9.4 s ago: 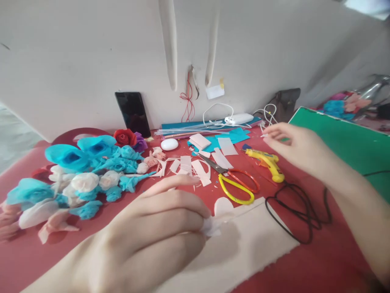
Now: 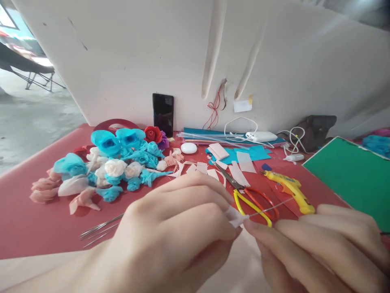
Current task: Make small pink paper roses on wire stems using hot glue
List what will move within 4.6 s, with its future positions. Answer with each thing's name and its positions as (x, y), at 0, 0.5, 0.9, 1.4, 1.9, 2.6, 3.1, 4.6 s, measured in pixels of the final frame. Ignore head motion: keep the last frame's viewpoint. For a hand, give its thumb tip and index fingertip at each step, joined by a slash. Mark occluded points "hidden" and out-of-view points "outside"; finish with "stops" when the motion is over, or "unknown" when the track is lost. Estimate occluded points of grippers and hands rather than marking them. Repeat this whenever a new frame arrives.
pink paper rosebud on wire stem: (236, 217) (242, 224) (243, 223) (245, 227) (240, 222) (226, 209) (239, 209) (236, 211)
left hand: (221, 220)/(252, 249) (229, 260)/(224, 267) (234, 262)/(232, 257) (227, 251)/(233, 262) (223, 233)/(238, 252) (228, 219)/(237, 184) (250, 228)/(260, 233) (250, 231)/(239, 236)
right hand: (265, 234)/(256, 230) (265, 235)/(256, 232) (276, 233)/(263, 241) (276, 226)/(266, 232) (269, 220)/(261, 204) (243, 226)/(236, 246) (240, 235)/(233, 258) (227, 240)/(220, 249)

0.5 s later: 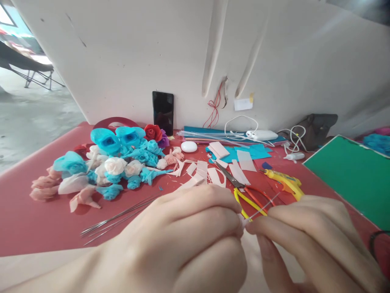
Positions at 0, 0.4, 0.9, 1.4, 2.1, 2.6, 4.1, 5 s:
pink paper rosebud on wire stem: (243, 222) (244, 220) (246, 225) (241, 219) (227, 207) (240, 207) (236, 208) (238, 201)
left hand: (230, 257)/(225, 264) (235, 259)/(233, 254) (228, 249)/(234, 260) (224, 231)/(239, 250) (229, 217)/(239, 181) (252, 226)/(262, 231) (252, 229)/(240, 233) (245, 218)/(256, 236)
right hand: (267, 233)/(257, 230) (278, 231)/(265, 239) (278, 223)/(267, 230) (270, 218)/(263, 202) (244, 224)/(236, 244) (241, 232)/(234, 256) (227, 237)/(221, 246) (235, 214)/(226, 224)

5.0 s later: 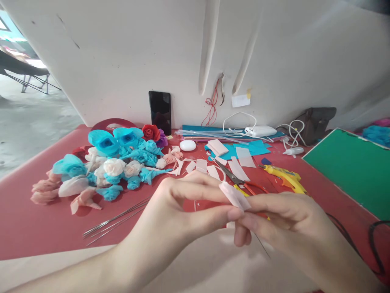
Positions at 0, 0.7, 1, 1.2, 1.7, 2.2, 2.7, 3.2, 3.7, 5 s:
pink paper rosebud on wire stem: (235, 197) (235, 198) (235, 197) (236, 197) (235, 198) (232, 199) (230, 200) (231, 213) (229, 204) (226, 216)
left hand: (241, 213)/(252, 229) (244, 213)/(253, 218) (245, 216)/(251, 223) (241, 213)/(249, 220) (243, 217)/(252, 227) (247, 215)/(253, 222) (243, 211)/(245, 230) (251, 222)/(254, 223) (244, 216)/(256, 218) (234, 219)/(238, 227)
right hand: (232, 209)/(224, 220) (232, 219)/(233, 241) (232, 218)/(233, 238) (234, 217)/(236, 239) (231, 217)/(235, 240) (229, 217)/(227, 225) (227, 217)/(221, 231) (235, 221)/(232, 219) (239, 212)/(230, 216) (246, 223)/(240, 230)

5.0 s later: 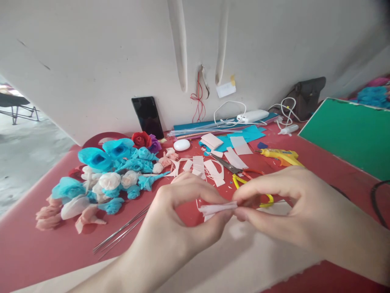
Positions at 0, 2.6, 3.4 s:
pink paper rosebud on wire stem: (218, 209) (206, 179) (200, 177)
yellow hot glue gun: (282, 157) (282, 157) (299, 147)
left hand: (226, 211)/(229, 219) (214, 178)/(206, 185) (207, 175)/(204, 183)
right hand: (238, 212)/(233, 221) (293, 209)/(279, 202) (299, 155)/(291, 155)

